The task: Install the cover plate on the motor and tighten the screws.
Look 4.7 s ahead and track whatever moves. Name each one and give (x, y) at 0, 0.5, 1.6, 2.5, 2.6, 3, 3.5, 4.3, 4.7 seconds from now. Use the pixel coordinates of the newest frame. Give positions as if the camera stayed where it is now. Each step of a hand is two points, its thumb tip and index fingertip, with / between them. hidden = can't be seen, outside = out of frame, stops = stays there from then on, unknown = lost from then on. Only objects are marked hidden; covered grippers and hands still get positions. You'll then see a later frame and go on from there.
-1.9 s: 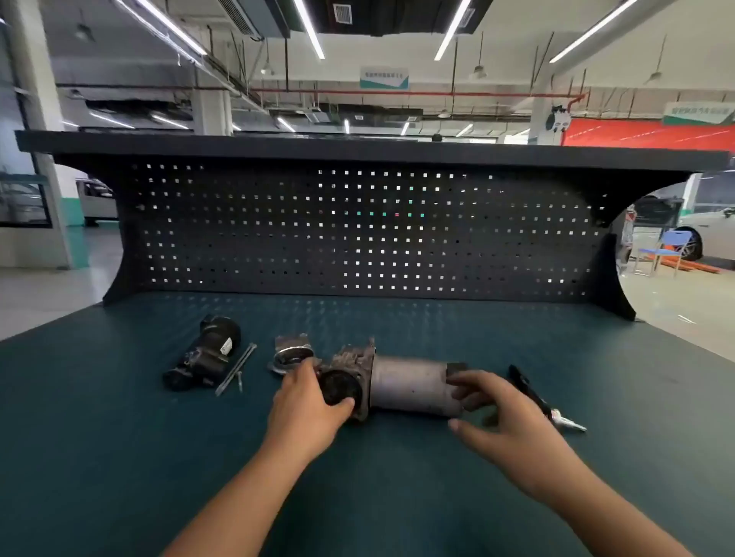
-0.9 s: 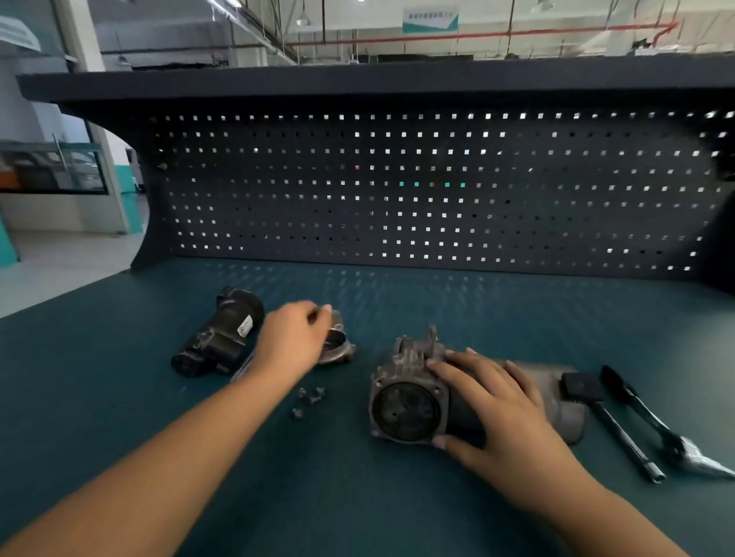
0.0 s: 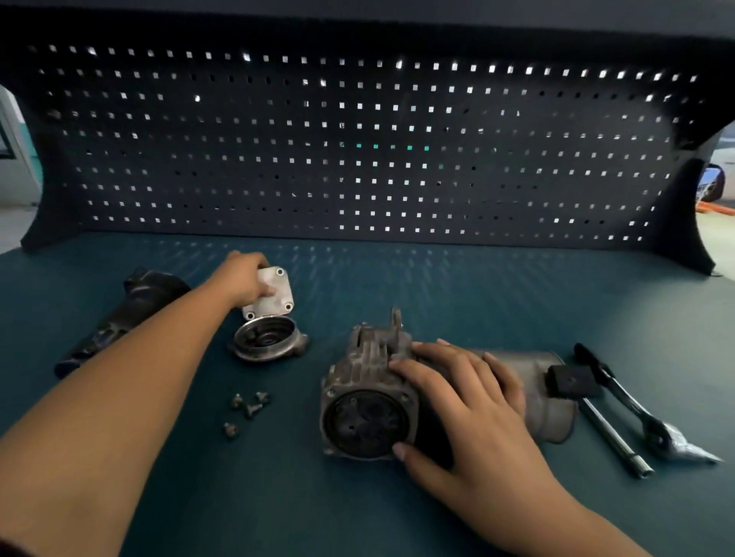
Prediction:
square metal cover plate: (269, 293) (304, 306) (381, 428) (370, 424) (370, 422) (371, 421) (368, 426) (384, 413) (387, 407)
gray motor with gear housing: (446, 396) (446, 396) (446, 396) (446, 396) (446, 396) (446, 396) (446, 396) (453, 408) (456, 408)
left hand: (275, 289)/(264, 267) (289, 270)/(300, 260) (329, 432)/(335, 419) (328, 418)/(317, 429) (330, 415)/(320, 426) (335, 412)/(305, 429) (340, 413)/(338, 359) (355, 398)/(350, 362) (356, 395)/(356, 364)
right hand: (393, 458)/(391, 368) (389, 440)/(386, 354) (430, 428)/(421, 428) (387, 430)/(433, 461) (389, 428)/(434, 463) (391, 424)/(441, 467) (398, 439)/(384, 364) (386, 466)/(399, 342) (389, 457)/(403, 346)

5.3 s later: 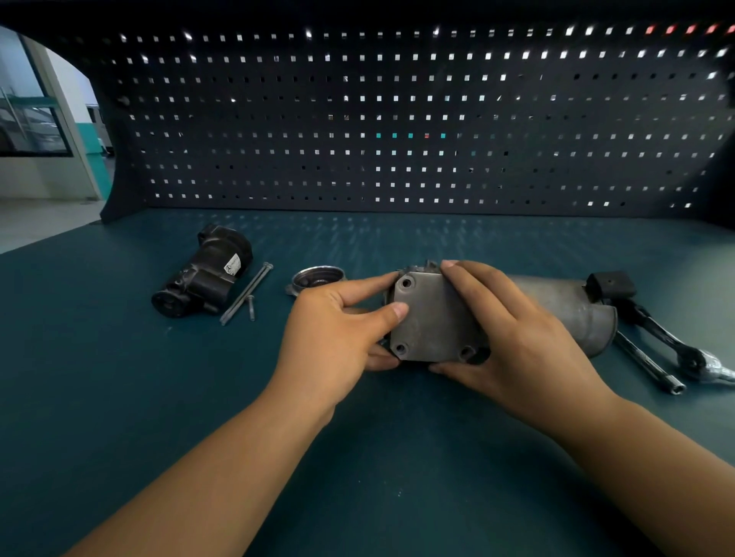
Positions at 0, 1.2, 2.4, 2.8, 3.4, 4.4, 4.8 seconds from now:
square metal cover plate: (433, 317) (431, 319) (422, 329) (416, 337) stops
left hand: (410, 303)/(412, 267) (378, 309)/(399, 272) (330, 332)/(331, 329) (383, 307)/(384, 295) (403, 321)/(394, 315) (399, 320)/(394, 311) (401, 319)/(399, 315)
right hand: (435, 370)/(443, 267) (438, 367)/(446, 277) (436, 372)/(444, 288) (439, 382)/(442, 300) (440, 325)/(448, 288) (443, 324)/(446, 288) (443, 322)/(442, 276)

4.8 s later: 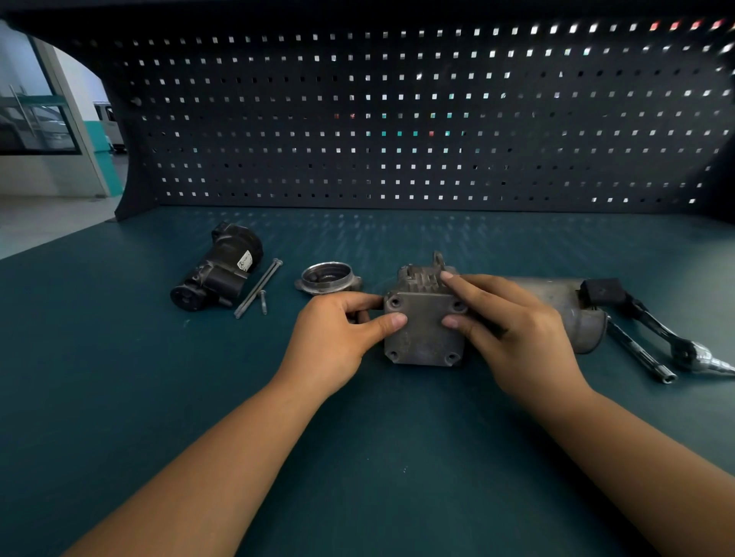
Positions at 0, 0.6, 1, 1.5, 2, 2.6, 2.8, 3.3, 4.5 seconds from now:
short silver screw: hidden hidden hidden hidden hidden (346, 295) (343, 284) (378, 321) (396, 303)
left hand: (406, 311)/(404, 308) (405, 312)/(403, 306) (404, 311)/(402, 302) (406, 311)/(402, 303) (406, 312)/(400, 304) (343, 300)/(363, 277) (350, 296)/(358, 272) (384, 335)/(386, 313) (399, 306)/(390, 309)

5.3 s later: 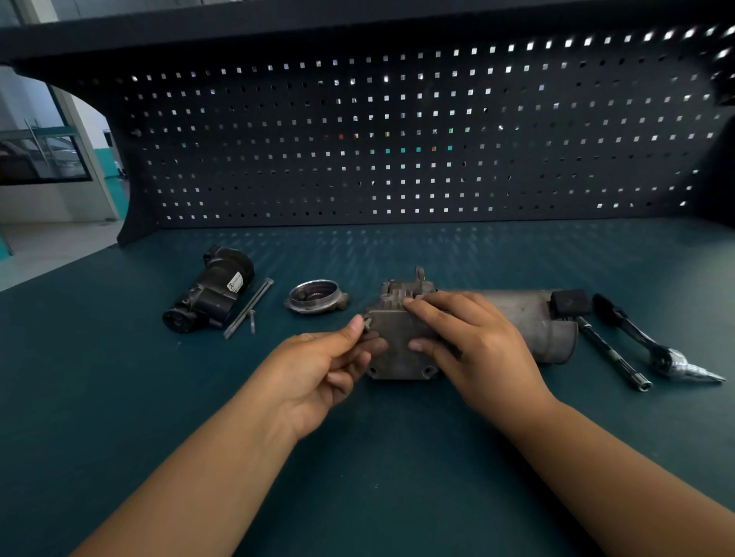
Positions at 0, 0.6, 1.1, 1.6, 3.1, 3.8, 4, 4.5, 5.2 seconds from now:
left hand: (370, 323)/(374, 335) (374, 323)/(376, 334) (372, 322)/(373, 335) (372, 320)/(375, 334) (375, 319)/(366, 329) (380, 319)/(357, 337) (379, 318)/(361, 335) (384, 313)/(357, 331) (378, 319)/(357, 332)

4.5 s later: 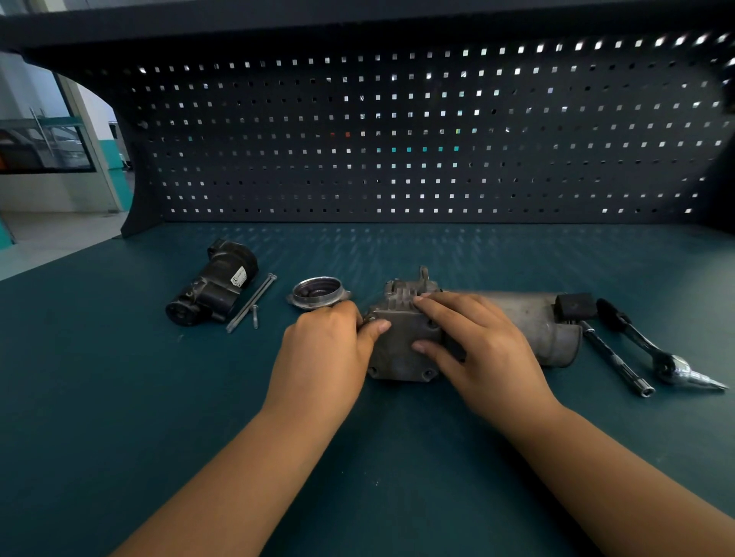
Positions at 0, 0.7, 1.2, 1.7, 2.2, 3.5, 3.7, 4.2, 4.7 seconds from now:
black-handled ratchet wrench: (644, 343) (644, 343) (644, 343) (644, 343) (644, 343) (644, 343) (644, 343) (632, 333) (614, 234)
left hand: (388, 312)/(360, 328) (382, 317)/(361, 329) (384, 320)/(362, 346) (378, 321)/(360, 336) (385, 321)/(359, 343) (402, 335)/(356, 357) (400, 331)/(346, 363) (395, 323)/(362, 381) (398, 320)/(385, 388)
right hand: (419, 342)/(421, 300) (418, 341)/(420, 300) (418, 341)/(420, 298) (416, 341)/(418, 298) (418, 341)/(419, 298) (418, 348)/(420, 302) (568, 250)/(556, 243) (613, 342)/(622, 340) (609, 213)/(587, 209)

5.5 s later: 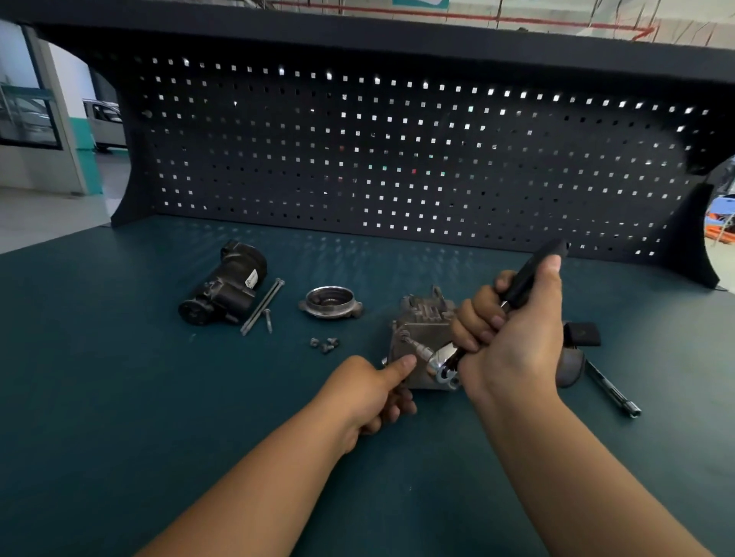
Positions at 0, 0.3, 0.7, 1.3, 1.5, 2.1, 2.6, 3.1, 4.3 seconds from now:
black-handled ratchet wrench: (496, 312) (494, 317) (492, 322) (437, 303) (437, 298) (441, 303) (474, 317) (483, 376) (481, 375)
left hand: (412, 356)/(410, 397) (409, 354)/(407, 397) (409, 351)/(407, 395) (402, 358)/(404, 368) (392, 332)/(416, 348) (414, 334)/(419, 345) (415, 336)/(421, 348) (415, 336)/(428, 350) (413, 329)/(427, 349)
right hand: (551, 256)/(502, 288) (548, 265)/(498, 297) (543, 271)/(493, 305) (443, 251)/(431, 302) (446, 248)/(432, 297) (479, 225)/(449, 235) (486, 283)/(519, 240) (494, 404)/(505, 385) (430, 371)/(488, 386)

